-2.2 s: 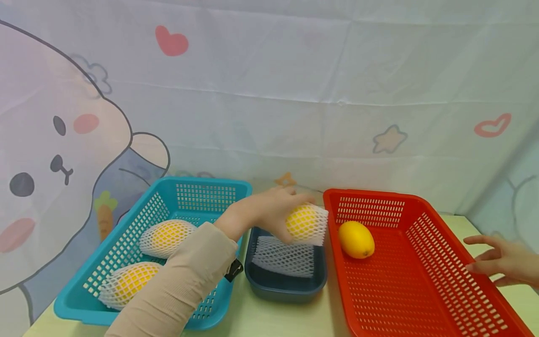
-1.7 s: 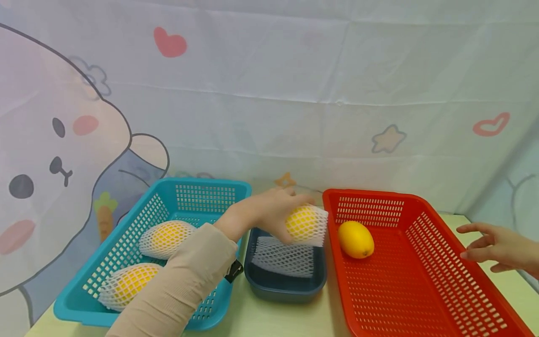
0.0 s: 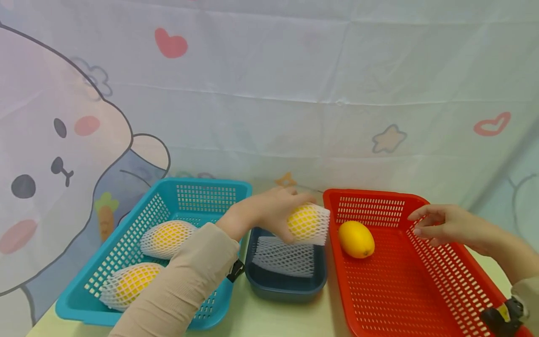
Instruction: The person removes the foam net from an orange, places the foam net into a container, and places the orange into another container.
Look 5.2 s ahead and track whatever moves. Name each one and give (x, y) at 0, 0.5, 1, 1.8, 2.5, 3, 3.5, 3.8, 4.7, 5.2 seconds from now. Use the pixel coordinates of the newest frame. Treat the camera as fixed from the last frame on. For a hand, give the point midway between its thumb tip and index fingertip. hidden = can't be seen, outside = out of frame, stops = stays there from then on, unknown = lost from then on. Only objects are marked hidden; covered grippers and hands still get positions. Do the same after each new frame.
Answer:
yellow-orange fruit: (303, 222) (305, 223) (307, 220) (308, 218) (309, 217) (312, 216) (316, 214) (319, 213) stops
white foam net: (309, 224) (311, 224) (313, 222) (314, 220) (315, 218) (317, 217) (320, 214) stops
left hand: (303, 219) (306, 219) (309, 217) (309, 215) (310, 214) (312, 214) (316, 212) (318, 211) (318, 209) (313, 207)
right hand: (401, 223) (383, 218) (365, 216) (340, 213) (329, 211) (321, 209) (316, 208) (316, 206) stops

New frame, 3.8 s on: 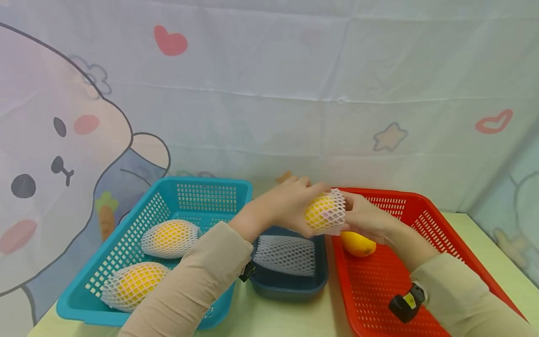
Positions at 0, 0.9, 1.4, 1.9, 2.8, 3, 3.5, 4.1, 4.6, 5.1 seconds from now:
yellow-orange fruit: (321, 212) (322, 210) (321, 208) (319, 208) (327, 211) (332, 210) (340, 209) (353, 206) (368, 204) (379, 210)
white foam net: (325, 212) (324, 210) (322, 209) (318, 208) (313, 210) (311, 208) (305, 207) (299, 209) (294, 216) (291, 222)
left hand: (319, 210) (319, 208) (314, 205) (309, 204) (300, 201) (299, 199) (296, 199) (294, 202) (292, 206) (290, 212)
right hand: (318, 204) (316, 201) (317, 201) (318, 199) (324, 202) (326, 200) (333, 199) (348, 196) (362, 194) (372, 201)

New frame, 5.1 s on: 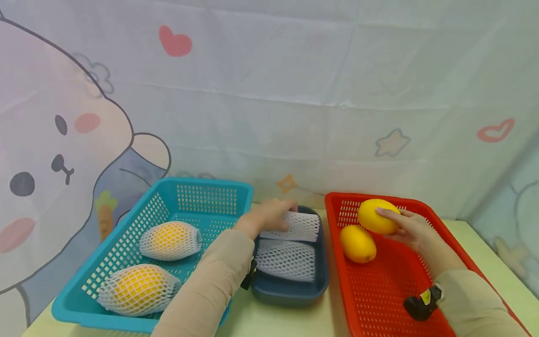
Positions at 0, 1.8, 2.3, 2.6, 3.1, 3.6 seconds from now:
yellow-orange fruit: (379, 216) hidden hidden (389, 246) stops

